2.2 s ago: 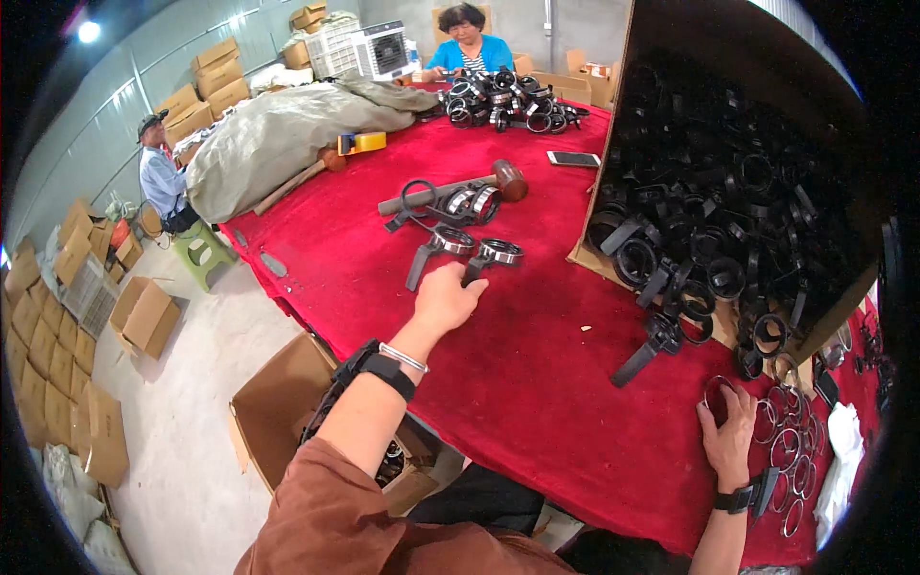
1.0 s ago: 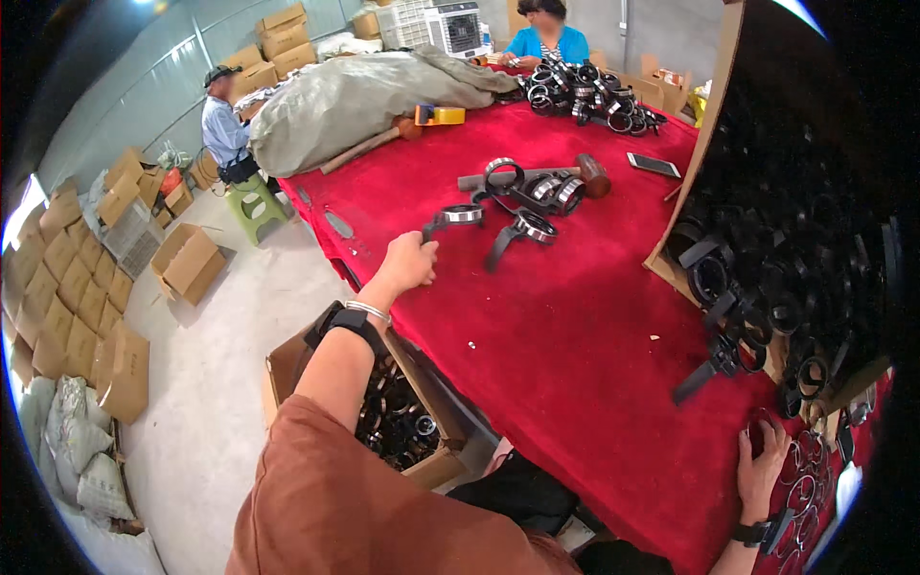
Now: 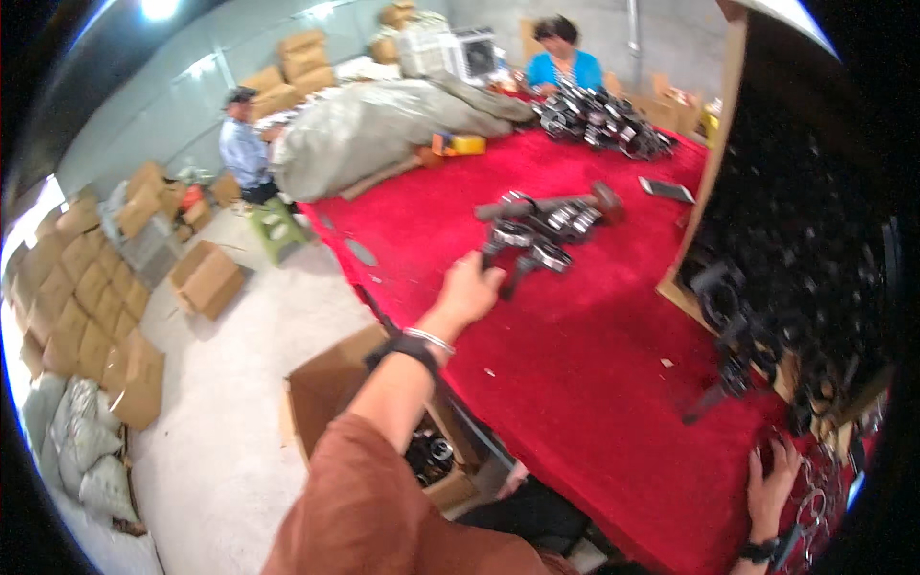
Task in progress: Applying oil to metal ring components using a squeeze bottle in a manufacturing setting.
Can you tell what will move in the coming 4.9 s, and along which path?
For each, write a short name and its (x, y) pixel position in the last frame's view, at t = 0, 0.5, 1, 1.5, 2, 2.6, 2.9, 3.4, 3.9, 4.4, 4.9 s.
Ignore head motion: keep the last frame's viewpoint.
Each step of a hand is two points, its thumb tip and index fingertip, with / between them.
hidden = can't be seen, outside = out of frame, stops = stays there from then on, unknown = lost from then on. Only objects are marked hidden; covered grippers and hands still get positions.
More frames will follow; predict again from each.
black handled holder with steel band: (507, 237) (509, 233) (533, 231) stops
black plastic ring holder with handle: (732, 378) (732, 378) (732, 378) (731, 377) (736, 405) (733, 403) (736, 411) (724, 405) (733, 412) (722, 392) (731, 408)
left hand: (497, 274)/(479, 266) (516, 275)/(488, 254) (622, 342)/(608, 298) (714, 405)/(710, 367) (719, 425)/(718, 392) (723, 412)/(707, 394) (715, 411)/(704, 413) (706, 399)/(695, 401) (719, 415)/(699, 412) (709, 383)/(695, 392) (714, 403)/(701, 409)
right hand: (758, 456)/(777, 443) (756, 455)/(774, 440) (750, 457)/(775, 439) (744, 455)/(780, 428) (743, 460)/(779, 435) (752, 461)/(785, 437) (744, 454)/(779, 432) (734, 459)/(761, 444) (748, 537)/(772, 525) (751, 544)/(761, 544) unknown

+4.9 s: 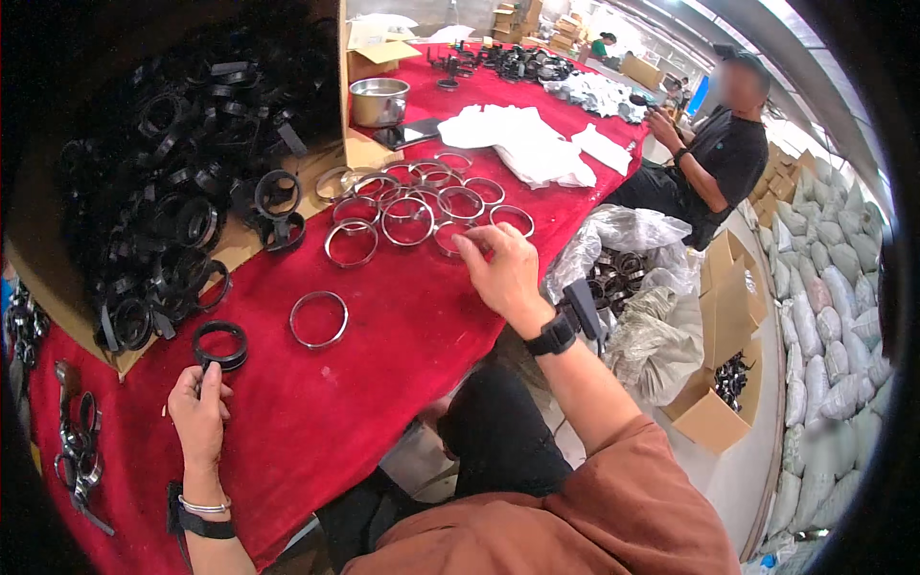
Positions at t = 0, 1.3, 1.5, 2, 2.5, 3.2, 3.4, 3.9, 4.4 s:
shiny steel ring: (318, 319) (318, 319) (318, 319) (326, 301) (362, 269) stops
right hand: (457, 241)/(470, 238) (514, 203)/(523, 201) (506, 205)/(515, 189) (316, 332)/(315, 264) (364, 295)/(363, 235) (377, 366)/(387, 318) stops

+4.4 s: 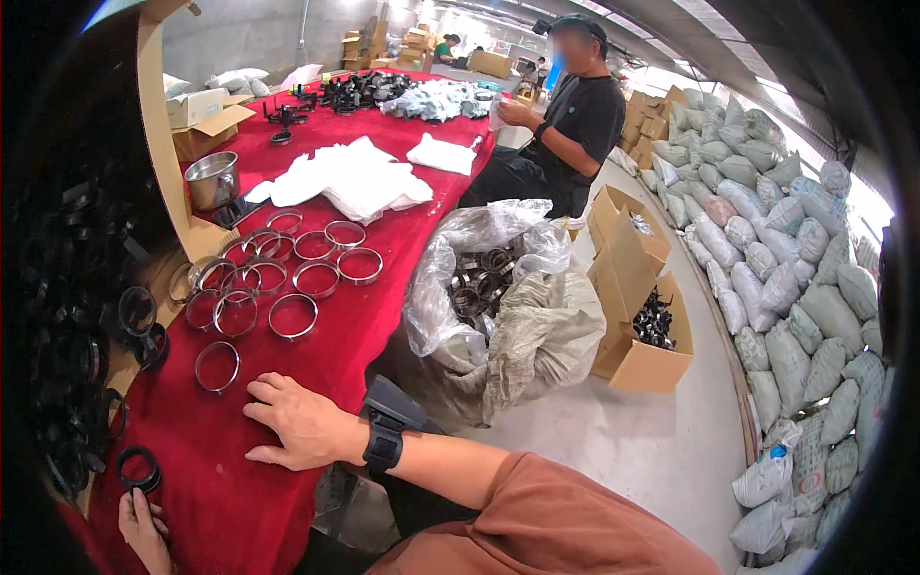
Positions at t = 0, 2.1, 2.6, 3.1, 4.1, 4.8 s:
left hand: (129, 486)/(142, 503) (151, 486)/(158, 493) (154, 487)/(161, 491) (150, 486)/(158, 495) (139, 495)/(149, 503) (128, 490)/(142, 504)

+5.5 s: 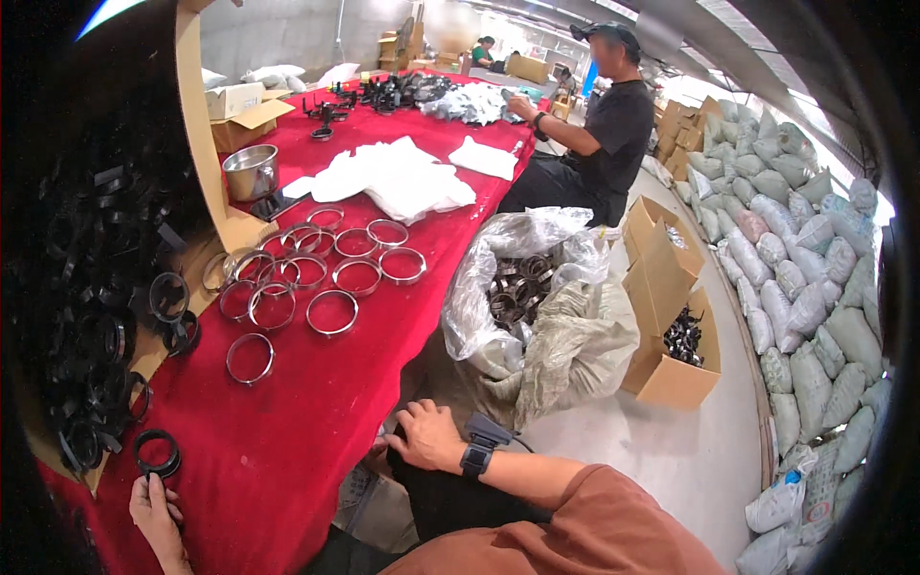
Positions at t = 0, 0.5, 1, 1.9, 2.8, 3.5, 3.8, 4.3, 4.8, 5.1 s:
black plastic ring holder with handle: (157, 454) (140, 450) (146, 445) (101, 539) (128, 516) (166, 416) (166, 416) (166, 416) (166, 416) hidden
black plastic ring holder with handle: (168, 296) (168, 296) (168, 296) (168, 296) (168, 296) (168, 296) (168, 296) (153, 305) (141, 312) hidden
left hand: (148, 473)/(160, 485) (144, 474)/(130, 469) (171, 473)/(160, 477) (124, 551)/(115, 546) (171, 539)/(155, 534) (241, 437)/(194, 363) (188, 413)/(158, 374) (188, 314)/(182, 312) (167, 349)/(160, 348) (239, 262)/(220, 251)
right hand: (392, 437)/(404, 417) (392, 437)/(404, 419) (398, 436)/(411, 416) (415, 417)/(422, 398) (417, 412)/(420, 390) (404, 433)/(409, 410) (411, 431)/(419, 411) (415, 432)/(422, 414) (450, 429)/(458, 416) (434, 431)/(443, 417)

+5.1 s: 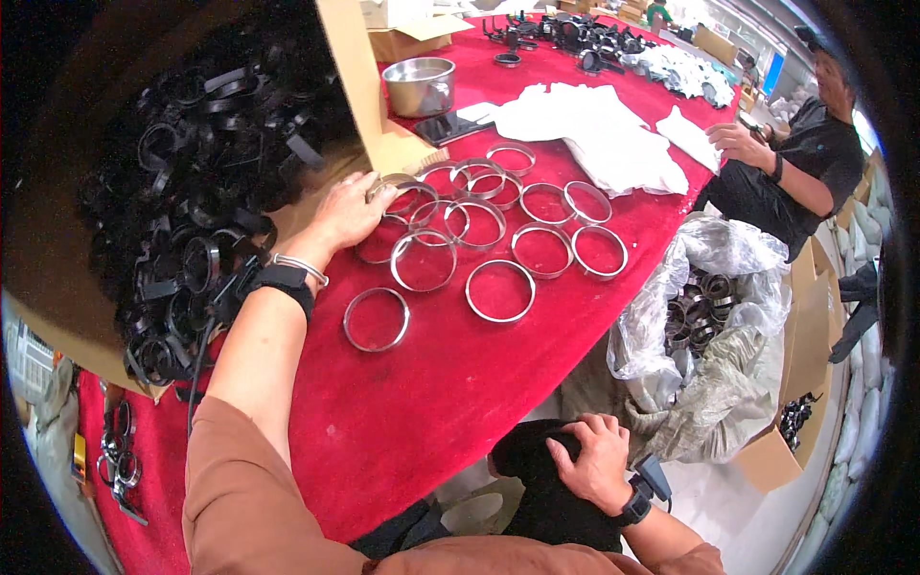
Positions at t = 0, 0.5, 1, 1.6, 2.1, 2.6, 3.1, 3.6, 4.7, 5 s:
left hand: (391, 191)/(369, 171) (397, 232)/(387, 202) unknown
right hand: (554, 445)/(570, 433) (556, 446)/(572, 434) (542, 452)/(566, 434) (531, 472)/(556, 450) (558, 498)/(578, 469) (629, 508)/(623, 503) (617, 502)/(614, 496) (619, 498)/(618, 493) unknown

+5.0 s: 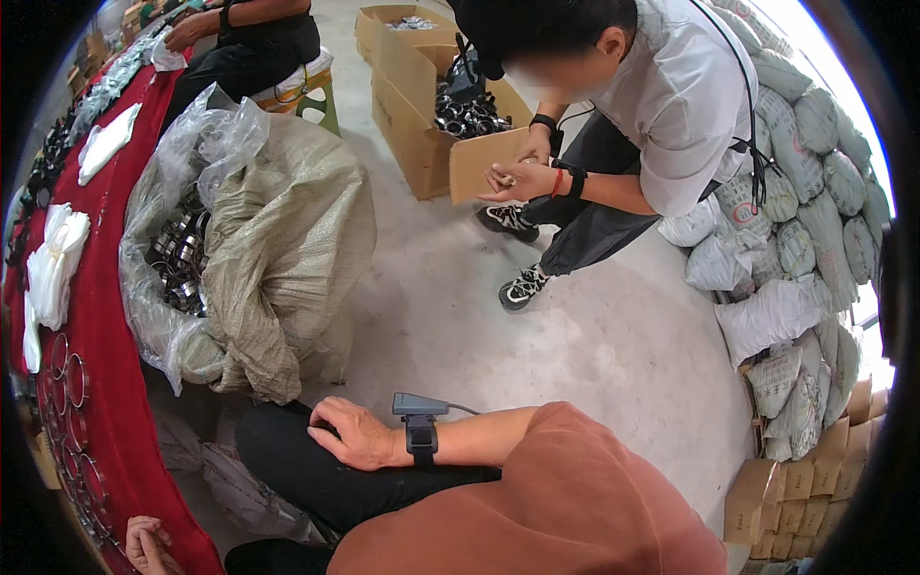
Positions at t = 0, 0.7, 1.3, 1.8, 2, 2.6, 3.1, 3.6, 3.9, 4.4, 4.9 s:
right hand: (314, 432)/(319, 423) (314, 433)/(318, 422) (314, 432)/(318, 422) (315, 432)/(319, 423) (315, 431)/(318, 423) (386, 343)/(376, 363) (335, 304)/(327, 351) (195, 425)/(215, 451) (217, 489)/(233, 476) (250, 548)/(213, 515) (253, 521)/(219, 482)

